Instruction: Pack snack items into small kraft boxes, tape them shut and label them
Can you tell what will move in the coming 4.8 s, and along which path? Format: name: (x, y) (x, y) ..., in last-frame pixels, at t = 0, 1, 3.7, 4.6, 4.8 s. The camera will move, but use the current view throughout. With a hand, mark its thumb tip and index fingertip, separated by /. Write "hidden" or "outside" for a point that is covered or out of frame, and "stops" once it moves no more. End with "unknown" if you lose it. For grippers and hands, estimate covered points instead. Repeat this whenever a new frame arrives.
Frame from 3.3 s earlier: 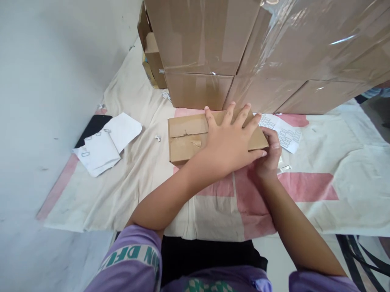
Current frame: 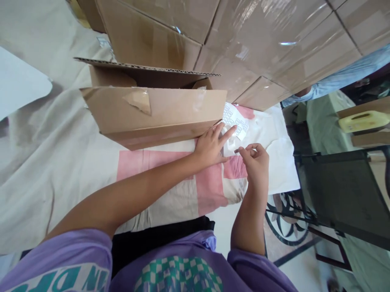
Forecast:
left hand: (227, 157)/(234, 127) (225, 157)/(232, 127) (236, 151)/(235, 131) (236, 156)/(238, 134) (238, 157)/(240, 133)
right hand: (240, 148)/(248, 151) (241, 156)/(243, 162) (241, 160)/(235, 170) (236, 161)/(232, 172) (234, 164)/(233, 173)

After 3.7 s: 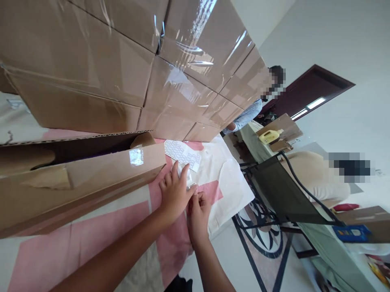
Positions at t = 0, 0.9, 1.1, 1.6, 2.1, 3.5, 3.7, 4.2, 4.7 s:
small kraft cardboard box: (76, 180) (76, 180) (76, 180) (76, 180) (76, 180) (116, 166) (119, 165) stops
strip of clear tape: hidden (192, 193) (194, 192) hidden hidden (124, 135) (121, 137) stops
left hand: (192, 184)/(187, 166) (193, 189)/(190, 168) (195, 189)/(191, 167) (196, 189)/(192, 166) (189, 194)/(190, 167) (127, 177)/(125, 156) (124, 175)/(122, 155) (122, 175)/(122, 159) (123, 176)/(127, 154)
right hand: (197, 192)/(195, 204) (193, 195)/(193, 207) (193, 198)/(193, 208) (192, 198)/(192, 208) (198, 206)/(201, 218) (129, 124)/(133, 137) (126, 133)/(127, 146) (122, 138)/(133, 147) (119, 137)/(139, 145)

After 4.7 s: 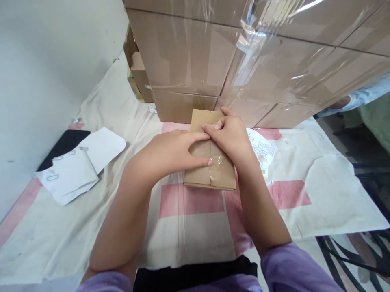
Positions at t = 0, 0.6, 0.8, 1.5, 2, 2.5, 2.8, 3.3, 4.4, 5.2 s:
small kraft cardboard box: (210, 152) (213, 150) (215, 150) (213, 151) (174, 153) (172, 159) (173, 158) (166, 162) stops
white sheet of labels: (262, 147) (262, 147) (262, 147) (262, 147) (251, 140) (247, 139) (251, 135) (247, 148) (259, 141) (289, 141)
strip of clear tape: (207, 129) (215, 129) (215, 128) (212, 128) (193, 157) stops
left hand: (213, 160)/(211, 142) (217, 160)/(212, 135) (218, 160)/(214, 135) (223, 152)/(212, 130) (199, 165)/(198, 175) (221, 175)/(219, 138) (220, 177)/(219, 141) (281, 203)/(275, 209) (238, 167)/(235, 163) (237, 167)/(233, 168)
right hand: (205, 127)/(220, 134) (229, 115)/(240, 129) (215, 122)/(227, 113) (214, 125)/(219, 111) (258, 142)/(270, 128) (251, 148)/(262, 132) (260, 146)/(262, 134) (265, 149)/(264, 134) (250, 148)/(251, 151) (296, 140)/(304, 139)

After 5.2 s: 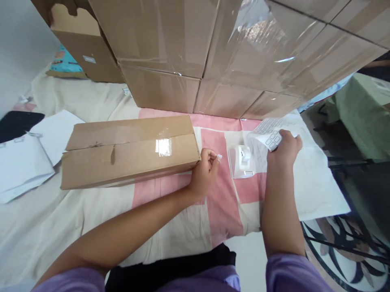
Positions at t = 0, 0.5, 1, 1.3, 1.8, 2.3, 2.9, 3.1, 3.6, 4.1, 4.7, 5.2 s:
small kraft cardboard box: (132, 151) (132, 151) (132, 151) (132, 151) (132, 151) (150, 151) (147, 161) stops
white sheet of labels: (273, 132) (269, 134) (258, 135) stops
small white sticker label: (219, 157) (220, 160) (220, 161) (219, 158) (236, 141) (204, 159) (199, 171) (198, 171) (197, 170) (195, 171) (208, 168) (209, 168)
left hand: (219, 157)/(215, 159) (219, 158)/(216, 158) (219, 159)/(217, 158) (215, 155)/(217, 156) (229, 173)/(236, 171) (195, 143)/(190, 132) (193, 146)/(188, 146) stops
right hand: (279, 131)/(287, 130) (272, 135)/(276, 133) (261, 134)/(270, 130) (237, 141)/(233, 139) (238, 137)/(236, 145) (202, 161)/(200, 164) (194, 176)/(200, 177) (194, 175)/(199, 176) (192, 175)/(197, 177) (192, 174)/(196, 176) (217, 168)/(217, 178) (237, 176)/(222, 195)

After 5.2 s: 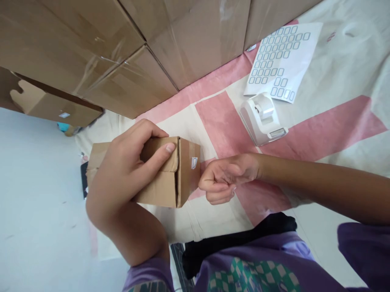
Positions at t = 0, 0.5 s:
right hand: (230, 164)/(229, 186) (225, 184)/(228, 188)

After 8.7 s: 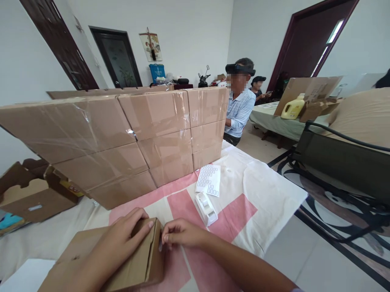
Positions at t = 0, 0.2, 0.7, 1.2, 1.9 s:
right hand: (163, 242)/(164, 244) (163, 235)/(166, 239) (162, 270)/(166, 248) (159, 253)/(166, 245) (157, 250)/(163, 244)

